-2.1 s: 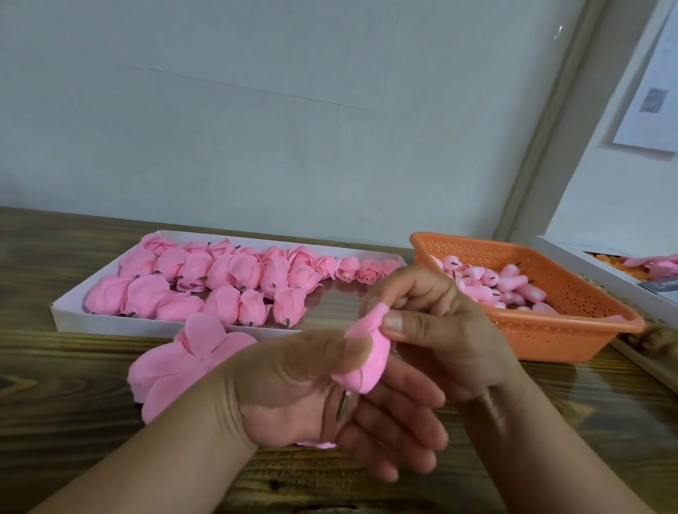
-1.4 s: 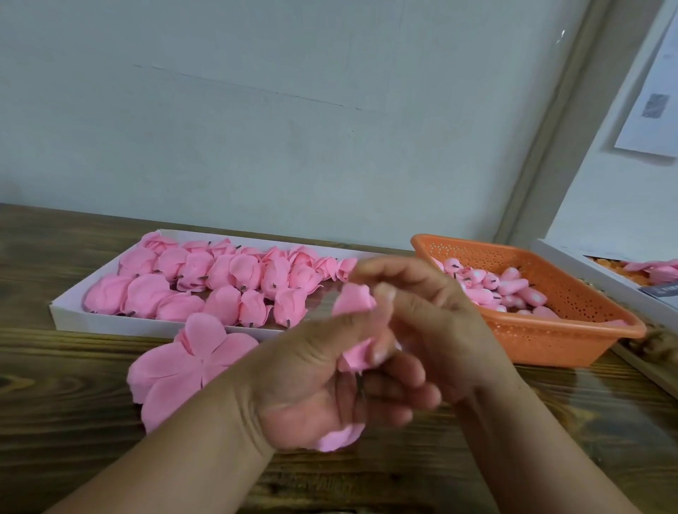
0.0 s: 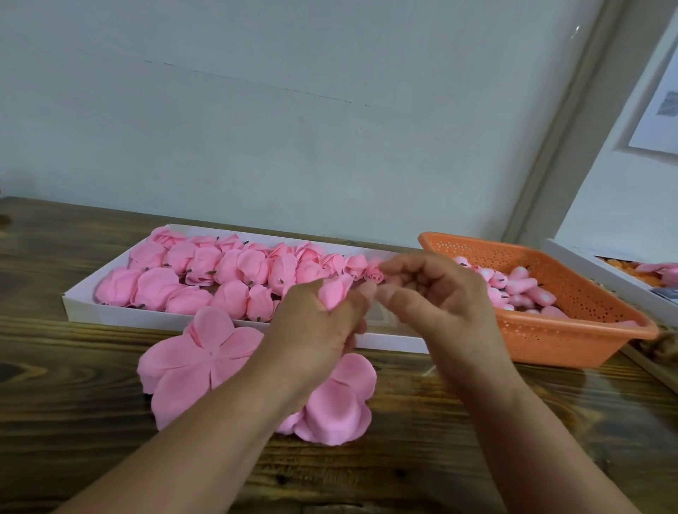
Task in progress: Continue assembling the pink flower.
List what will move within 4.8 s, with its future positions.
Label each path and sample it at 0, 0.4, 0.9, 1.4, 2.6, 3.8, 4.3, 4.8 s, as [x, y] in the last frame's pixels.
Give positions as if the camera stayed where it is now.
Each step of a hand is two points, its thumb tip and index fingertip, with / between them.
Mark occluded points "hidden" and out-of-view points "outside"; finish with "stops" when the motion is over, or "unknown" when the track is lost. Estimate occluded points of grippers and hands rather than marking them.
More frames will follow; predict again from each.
pink rose bud with stem: hidden [361, 306] [376, 316] [375, 308] [405, 299] [414, 279] [392, 295] [383, 307]
pink five-petal sheet: [331, 392] [331, 392] [331, 392] [331, 392] [321, 382] [346, 314] [356, 319] [357, 322]

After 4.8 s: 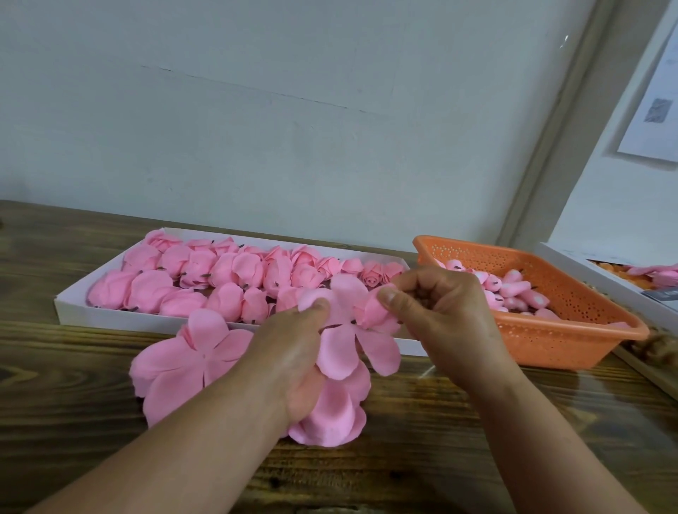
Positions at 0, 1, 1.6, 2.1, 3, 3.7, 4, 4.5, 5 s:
pink rose bud with stem: [377, 308] [370, 317] [359, 323] [364, 328] [373, 331] [363, 325] [367, 321] stops
pink five-petal sheet: [351, 323] [359, 345] [346, 337] [364, 353] [371, 362] [361, 362] [357, 352] [356, 351] [363, 350]
left hand: [325, 301]/[329, 305] [368, 327]/[366, 316] [326, 296]/[339, 319] [354, 294]/[375, 330] [360, 329]/[372, 338] [364, 326]/[369, 334] [355, 294]/[360, 315] [340, 307]/[365, 330] [333, 300]/[358, 315]
right hand: [378, 288]/[377, 303] [364, 312]/[365, 298] [360, 313]/[367, 321] [358, 316]/[359, 327] [368, 315]/[370, 324] [362, 308]/[368, 322] [377, 304]/[382, 315] [373, 308]/[377, 322] [373, 308]/[376, 323]

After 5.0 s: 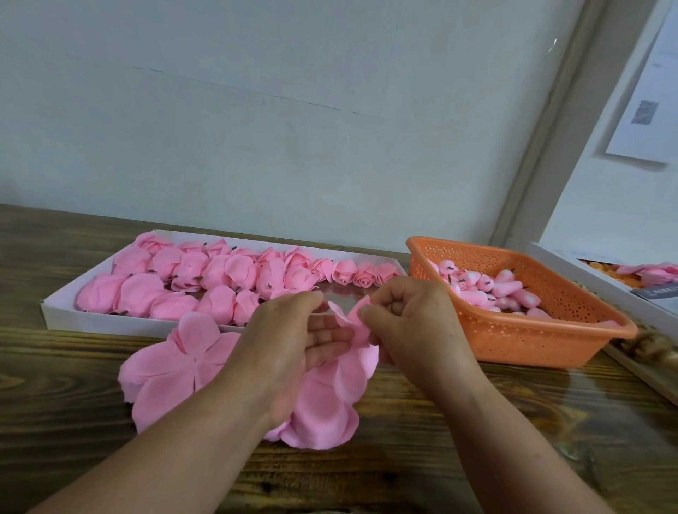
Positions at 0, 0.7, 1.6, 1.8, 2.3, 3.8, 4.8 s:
pink rose bud with stem: [361, 321] [359, 325] [357, 325] [358, 326] [361, 336] [375, 332] [364, 346]
pink five-petal sheet: [354, 352] [357, 359] [349, 366] [350, 368] [353, 376] [374, 358] [369, 368]
left hand: [325, 301]/[350, 317] [359, 323]/[372, 308] [357, 321]/[374, 319] [356, 322]/[373, 321] [363, 328]/[378, 338] [338, 355]/[366, 347] [364, 337]/[361, 347]
right hand: [366, 309]/[368, 324] [362, 307]/[367, 321] [365, 327]/[361, 321] [359, 313]/[368, 318] [361, 316]/[361, 317] [375, 325]/[377, 318] [364, 327]/[368, 329]

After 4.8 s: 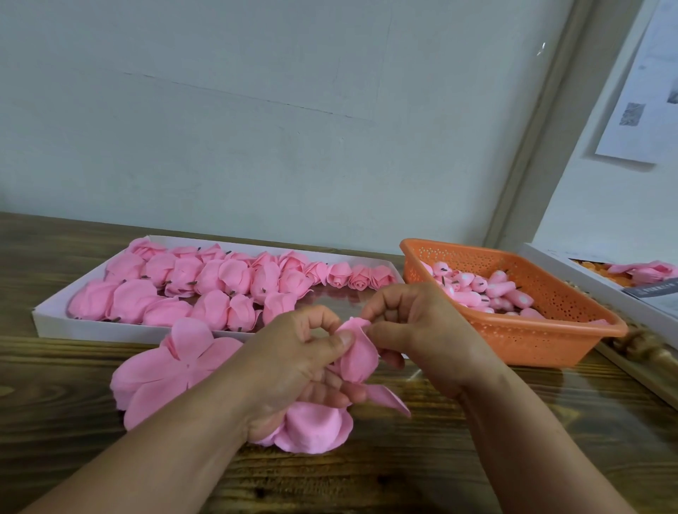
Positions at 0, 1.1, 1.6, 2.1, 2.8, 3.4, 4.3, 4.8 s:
pink rose bud with stem: [357, 349] [354, 330] [347, 334] [340, 305] [342, 299] [345, 321] [355, 344] [366, 340]
pink five-petal sheet: [362, 371] [359, 351] [351, 360] [341, 327] [347, 318] [346, 339] [352, 361] [364, 359]
left hand: [356, 340]/[353, 350] [346, 327]/[358, 305] [356, 343]/[367, 335] [339, 310]/[354, 313] [340, 308]/[348, 313] [350, 329]/[350, 331] [359, 345]/[363, 347] [363, 343]/[379, 346]
right hand: [357, 330]/[361, 332] [363, 308]/[363, 320] [345, 308]/[354, 322] [366, 396]/[361, 320] [338, 348]/[359, 313] [389, 343]/[346, 318] [359, 330]/[358, 340] [357, 325]/[357, 326]

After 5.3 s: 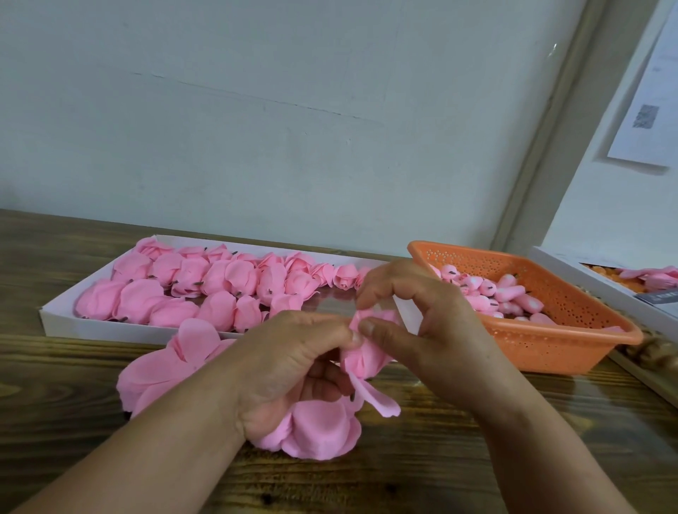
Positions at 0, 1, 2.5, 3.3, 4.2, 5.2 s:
pink rose bud with stem: [369, 343] [370, 323] [360, 290] [368, 304] [364, 318] [323, 316]
pink five-petal sheet: [368, 362] [370, 334] [359, 301] [367, 313] hidden hidden
left hand: [362, 350]/[368, 349] [380, 333]/[390, 334] [361, 301]/[366, 309] [355, 312]/[377, 319] [386, 321]/[400, 306] unknown
right hand: [355, 325]/[354, 312] [362, 315]/[374, 312] [395, 294]/[387, 268] [383, 305]/[391, 305] [357, 319]/[354, 284] unknown

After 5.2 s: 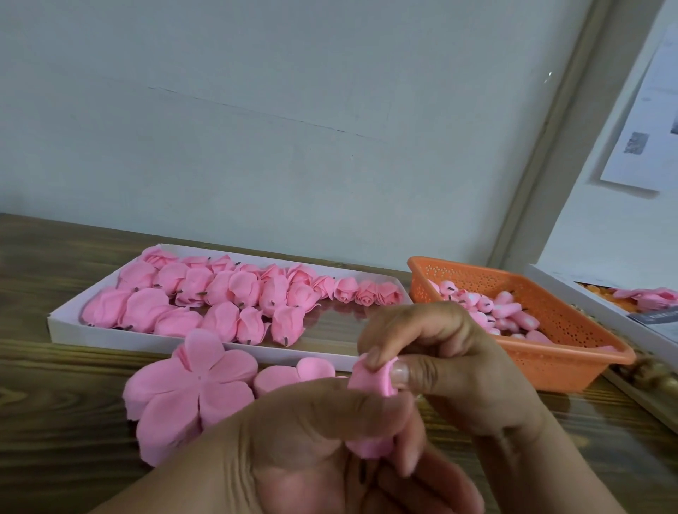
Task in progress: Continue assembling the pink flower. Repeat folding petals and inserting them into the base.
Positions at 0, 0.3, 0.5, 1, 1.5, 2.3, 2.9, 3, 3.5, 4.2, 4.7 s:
pink rose bud with stem: [327, 328] [314, 327] [305, 326] [314, 340] [303, 330] [310, 322] [333, 318] [324, 322] [311, 331] stops

